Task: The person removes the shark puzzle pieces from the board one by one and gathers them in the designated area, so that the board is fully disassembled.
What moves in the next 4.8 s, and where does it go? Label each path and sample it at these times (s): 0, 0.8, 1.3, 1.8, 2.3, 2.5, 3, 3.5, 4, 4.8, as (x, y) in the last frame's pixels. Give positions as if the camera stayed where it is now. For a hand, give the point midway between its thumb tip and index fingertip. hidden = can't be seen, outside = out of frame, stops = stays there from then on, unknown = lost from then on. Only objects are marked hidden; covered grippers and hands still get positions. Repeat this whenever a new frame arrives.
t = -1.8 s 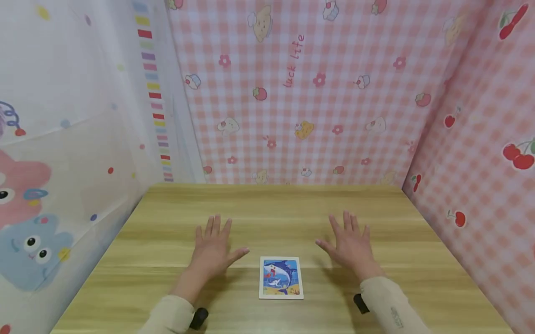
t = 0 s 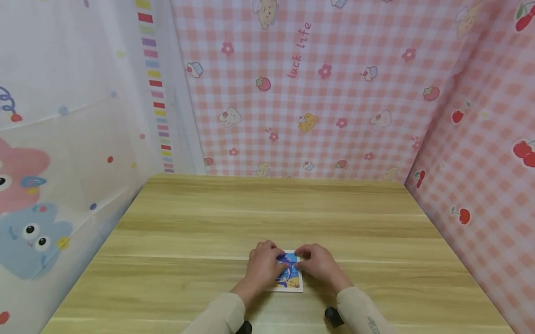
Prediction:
light blue corner puzzle piece: (292, 257) (291, 259) (291, 258) (291, 258) (291, 257) (291, 256) (292, 257) (299, 253) (332, 256) (363, 259)
right hand: (292, 255) (293, 256) (292, 254) (294, 254) (292, 252) (291, 253) (291, 253) (300, 249) (331, 251) (360, 254)

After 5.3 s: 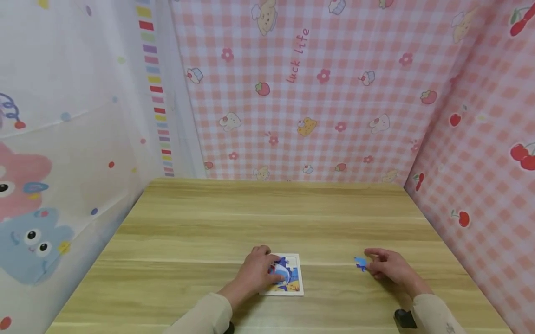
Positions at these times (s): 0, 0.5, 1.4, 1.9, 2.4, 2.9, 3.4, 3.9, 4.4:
dark blue shark fin puzzle piece: (282, 262) (282, 262) (282, 262) (282, 262) (280, 261) (282, 260) (291, 259) (305, 257) (322, 256)
right hand: (361, 255) (359, 251) (293, 252) (286, 259) (285, 256) (285, 255) (294, 254) (308, 252) (325, 251)

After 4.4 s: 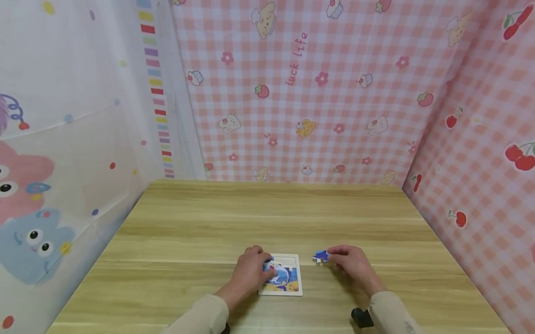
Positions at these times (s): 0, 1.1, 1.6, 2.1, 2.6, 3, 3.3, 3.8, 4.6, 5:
dark blue shark fin puzzle piece: (321, 256) (340, 262) stops
blue and white shark snout puzzle piece: (268, 264) (268, 264) (268, 264) (268, 264) (268, 264) (267, 261) (267, 261) (267, 260) (270, 259) (281, 257)
right hand: (324, 251) (342, 255) (327, 248) (284, 251) (273, 256) (270, 259) (269, 257) (270, 255) (272, 253) (282, 249)

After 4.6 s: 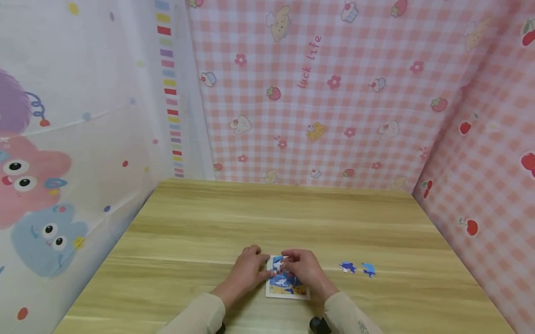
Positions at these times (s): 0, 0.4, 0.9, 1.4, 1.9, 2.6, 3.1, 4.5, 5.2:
blue and white shark snout puzzle piece: (278, 262) (290, 260) (317, 258) (327, 263) stops
left hand: (271, 260) (272, 260) (272, 260) (272, 260) (272, 260) (274, 260) (286, 272) stops
right hand: (280, 255) (290, 252) (316, 251) (326, 256) (326, 257) (311, 257) (300, 268) stops

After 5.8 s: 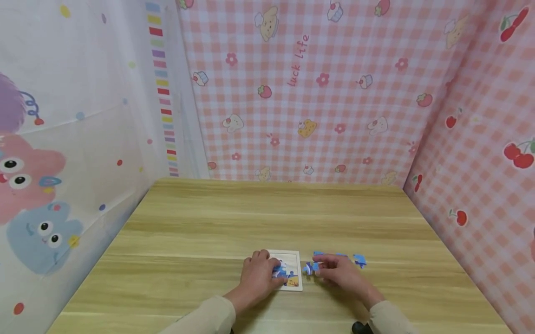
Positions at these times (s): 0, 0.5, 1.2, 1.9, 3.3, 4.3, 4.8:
blue shark tail puzzle piece: (312, 268) (360, 275) stops
blue and white shark belly puzzle piece: (281, 269) (281, 269) (281, 269) (281, 269) (279, 269) (281, 267) (297, 263)
left hand: (282, 268) (282, 268) (281, 268) (269, 264) (272, 267) stops
right hand: (310, 262) (357, 269) (361, 270) (345, 257) (282, 261) (283, 259) (298, 255)

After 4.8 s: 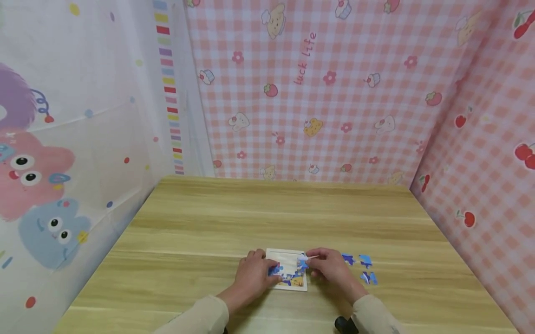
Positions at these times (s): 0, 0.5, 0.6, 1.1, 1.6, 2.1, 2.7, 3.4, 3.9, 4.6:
blue and white shark belly puzzle piece: (303, 263) (335, 261) (342, 262) (346, 271) (346, 273) (345, 275) (345, 275) (345, 275) (345, 275) hidden
blue and red puzzle piece: (275, 270) (275, 270) (275, 270) (275, 270) (275, 270) (275, 270) (275, 270) (275, 268) (277, 265) (322, 257)
right hand: (303, 254) (334, 254) (341, 254) (344, 263) (345, 262) (324, 256) (282, 258) (277, 261) (278, 258) (322, 252)

